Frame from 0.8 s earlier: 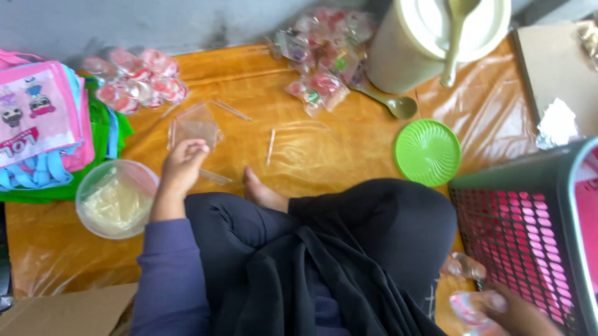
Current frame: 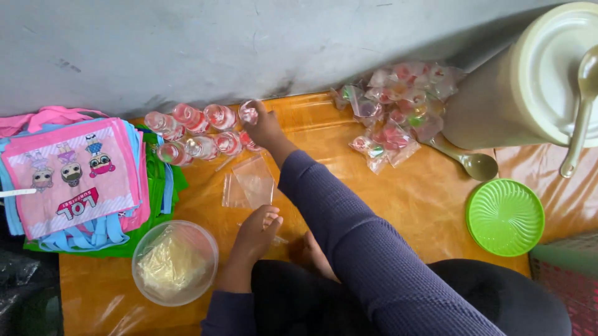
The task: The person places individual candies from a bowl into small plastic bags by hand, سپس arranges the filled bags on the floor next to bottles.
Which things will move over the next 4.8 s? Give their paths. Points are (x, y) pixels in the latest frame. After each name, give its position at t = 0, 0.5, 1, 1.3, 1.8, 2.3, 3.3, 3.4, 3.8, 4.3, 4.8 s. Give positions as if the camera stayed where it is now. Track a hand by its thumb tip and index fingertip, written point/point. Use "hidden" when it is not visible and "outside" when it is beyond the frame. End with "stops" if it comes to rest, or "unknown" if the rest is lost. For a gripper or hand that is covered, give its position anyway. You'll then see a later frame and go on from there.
small water bottle with red label: outside outside outside outside outside outside (291, 108) (278, 105) (285, 106) stops
small water bottle with red label: hidden hidden hidden hidden hidden hidden (293, 136) (281, 129) (288, 137) stops
small water bottle with red label: outside outside outside outside outside hidden hidden hidden hidden hidden (580, 296)
left hand: (281, 217)/(277, 210) (281, 219)/(278, 212) (265, 215)/(262, 208) (264, 220)/(259, 212) (277, 231)/(270, 223) (294, 249)/(286, 236) (286, 232)/(278, 222) (286, 228)/(278, 220) (289, 224)/(281, 217) (286, 231)/(273, 224) (316, 250)/(304, 227)
right hand: (245, 122)/(251, 106) (354, 177)/(349, 162) outside outside/(542, 333) outside outside (300, 144)/(291, 126) (285, 136)/(275, 120) (306, 162)/(294, 118) (518, 287)/(524, 268) (564, 301)/(585, 293)

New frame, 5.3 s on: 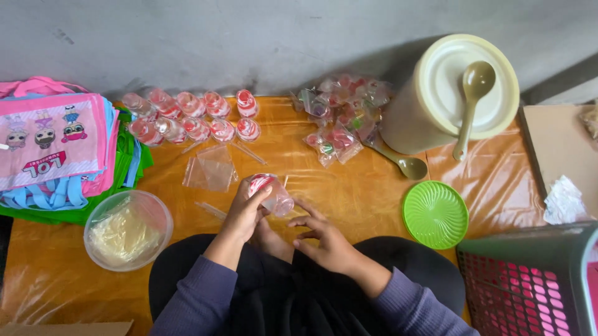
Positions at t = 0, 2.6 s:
small water bottle with red label: (271, 194) (159, 113)
large cream lidded container: (448, 95) (474, 113)
olive plastic ladle: (472, 103) (488, 131)
right hand: (297, 241)/(289, 227) (496, 162)/(497, 158)

